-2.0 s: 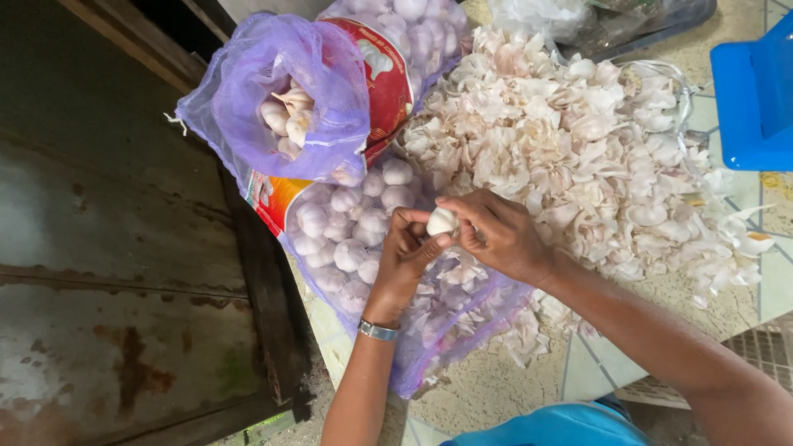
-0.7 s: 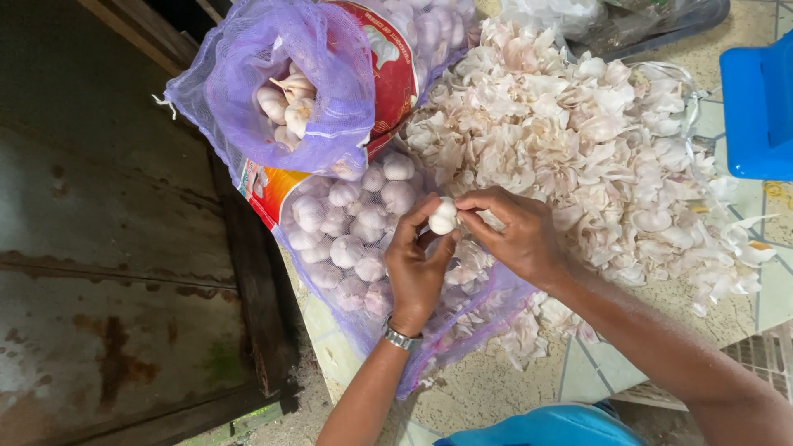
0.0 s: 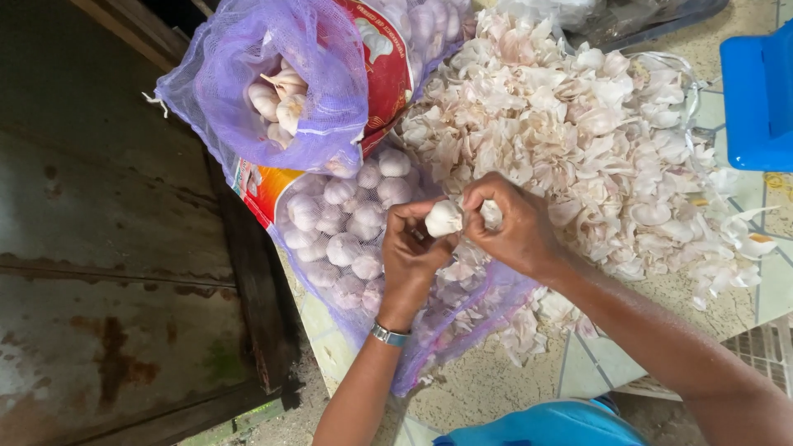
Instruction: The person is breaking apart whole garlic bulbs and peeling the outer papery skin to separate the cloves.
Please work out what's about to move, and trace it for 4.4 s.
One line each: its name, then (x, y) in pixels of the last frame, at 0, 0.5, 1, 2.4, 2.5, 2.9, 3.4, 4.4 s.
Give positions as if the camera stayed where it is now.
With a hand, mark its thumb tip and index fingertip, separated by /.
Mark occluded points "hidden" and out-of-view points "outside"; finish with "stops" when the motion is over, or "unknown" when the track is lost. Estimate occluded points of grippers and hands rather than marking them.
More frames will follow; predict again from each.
left hand: (457, 238)/(428, 208) (452, 227)/(432, 199) (455, 230)/(432, 226) (449, 229)/(435, 188) (452, 233)/(437, 191) (455, 233)/(433, 197) (462, 240)/(445, 208) (463, 237)/(425, 224)
right hand: (476, 206)/(471, 206) (454, 217)/(450, 206) (461, 209)/(450, 216) (468, 211)/(458, 205) (463, 210)/(452, 203) (458, 218)/(447, 212) (478, 204)/(474, 209) (468, 213)/(457, 216)

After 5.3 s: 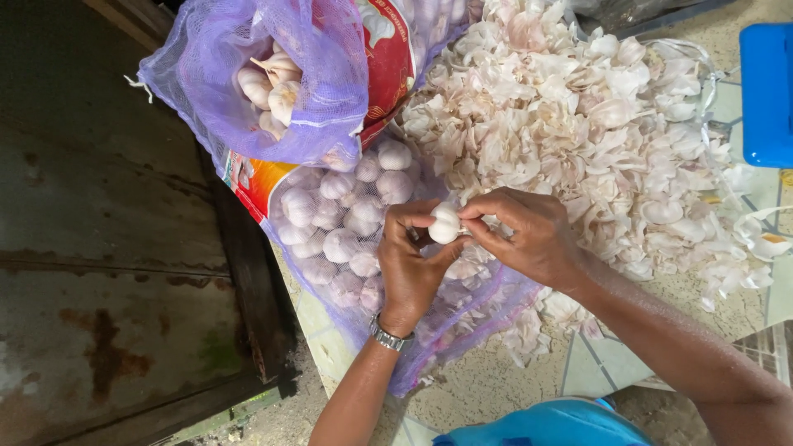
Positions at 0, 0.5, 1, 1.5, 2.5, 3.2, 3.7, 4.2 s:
small white garlic bulb: (445, 224) (458, 228) (446, 208) (449, 212) (442, 220) (454, 221) (451, 216) (458, 211)
left hand: (467, 237)/(423, 220) (472, 244)/(433, 219) (464, 229)/(436, 194) (462, 230)/(439, 207) (459, 233)/(431, 205) (461, 245)/(447, 198) (451, 233)/(437, 191) (445, 227)/(435, 211)
right hand: (463, 214)/(465, 214) (493, 217)/(484, 213) (474, 201)/(470, 201) (473, 196)/(464, 212) (466, 216)/(460, 203) (525, 157)/(512, 168) (456, 235)/(439, 201) (449, 219)/(462, 198)

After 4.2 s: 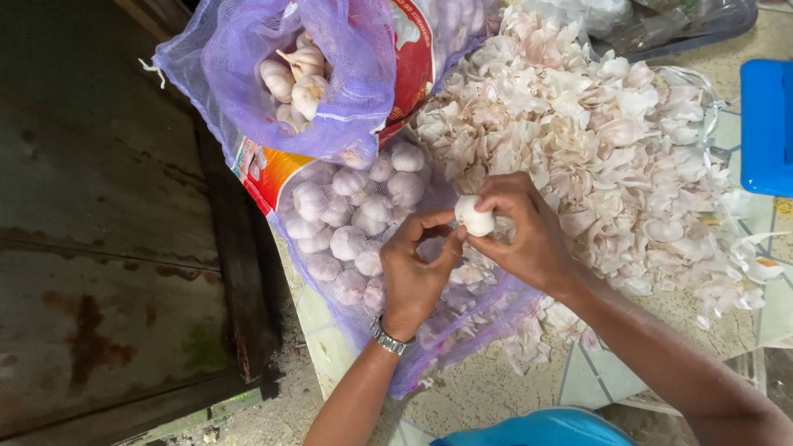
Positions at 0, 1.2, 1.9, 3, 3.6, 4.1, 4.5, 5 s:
small white garlic bulb: (475, 216) (468, 225) (236, 91) hidden hidden hidden hidden hidden
pinkish garlic bulb: hidden hidden hidden hidden hidden (478, 174) (464, 189) (453, 195)
left hand: (461, 230)/(452, 214) (457, 245)/(446, 225) (385, 227)/(391, 210) (414, 224)/(424, 211) (427, 224)/(435, 211) (450, 182)/(458, 157) (463, 201)/(446, 166) (456, 214)/(438, 176)
right hand: (464, 223)/(480, 203) (475, 245)/(454, 210) (252, 80)/(243, 114) (448, 155)/(448, 111) (491, 184)/(472, 166) (458, 196)/(458, 159) (462, 213)/(456, 165) (459, 214)/(456, 182)

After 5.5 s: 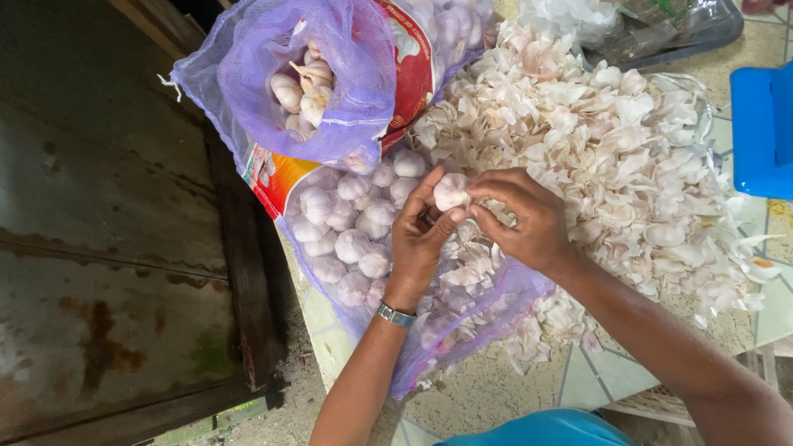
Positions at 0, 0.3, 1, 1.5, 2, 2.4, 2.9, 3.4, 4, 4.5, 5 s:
pinkish garlic bulb: (452, 193) (452, 199) (457, 207) (458, 206) (459, 211) (459, 212) (468, 214) (469, 213) (459, 210) (468, 216) (467, 206)
left hand: (465, 210)/(440, 168) (468, 217)/(439, 183) (467, 227)/(456, 179) (458, 222)/(455, 171) (470, 236)/(459, 187) (476, 227)/(448, 190) (470, 235)/(467, 185) (470, 234)/(471, 181) (473, 223)/(467, 183) (465, 231)/(466, 192) (467, 230)/(467, 180)
right hand: (471, 201)/(469, 188) (471, 197)/(468, 197) (505, 188)/(504, 183) (478, 208)/(464, 203) (479, 216)/(465, 210) (487, 214)/(476, 209) (514, 182)/(506, 168) (498, 177)/(494, 177) (479, 207)/(465, 211) (493, 204)/(478, 197) (516, 167)/(506, 165)

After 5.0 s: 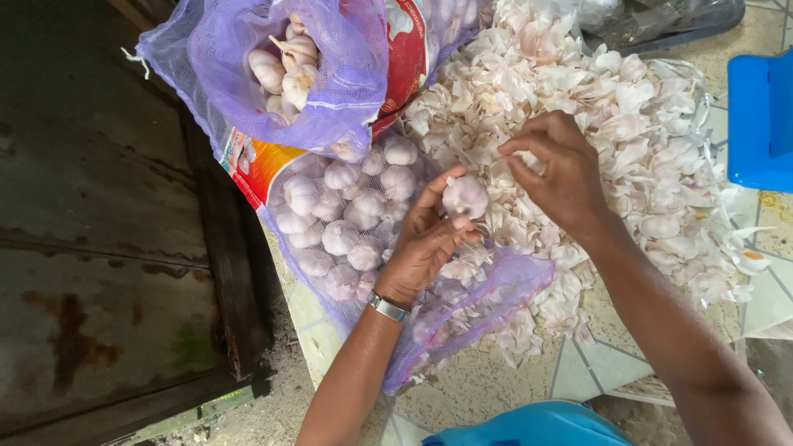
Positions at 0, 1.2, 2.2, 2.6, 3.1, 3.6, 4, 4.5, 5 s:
pinkish garlic bulb: (465, 197) (468, 198) (475, 181) (293, 73) (304, 47) stops
purple mesh garlic sack with orange label: (359, 237) (359, 237) (359, 237) (359, 237) (359, 237) (359, 237) (373, 227) (383, 228) (360, 241)
left hand: (464, 222)/(463, 169) (463, 212)/(450, 178) (447, 202)/(439, 184) (350, 189)/(339, 172) (369, 198)/(365, 174) (330, 189)/(334, 168) (478, 290)/(476, 262) (431, 268)/(445, 253) (422, 258)/(424, 228)
right hand: (515, 155)/(505, 153) (474, 222)/(452, 182) (495, 160)/(460, 168) (288, 96)/(274, 100) (270, 128)/(299, 120) (428, 174)/(405, 166) (447, 169)/(434, 162) outside/(460, 420) (524, 289)/(518, 281)

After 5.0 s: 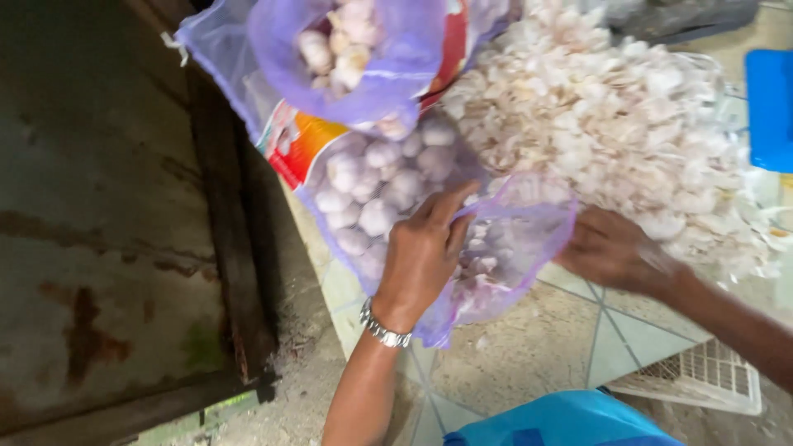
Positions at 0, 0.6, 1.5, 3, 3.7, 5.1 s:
white garlic bulb: hidden hidden hidden (493, 278) (495, 125) (485, 158)
purple mesh garlic sack with orange label: (396, 213) (409, 203) (410, 203) (400, 209) (400, 216) (400, 216)
pile of papery garlic skins: (601, 136) (599, 133) (581, 126) stops
left hand: (470, 215)/(475, 184) (497, 237)/(510, 203) (500, 231)/(509, 199) (476, 242)/(498, 215) (489, 155)/(468, 110) (500, 180)/(463, 149)
right hand: (559, 256)/(554, 247) (662, 222)/(738, 135) (734, 162)/(728, 150) (509, 292)/(484, 288) (504, 114)/(486, 109) (511, 148)/(510, 148)

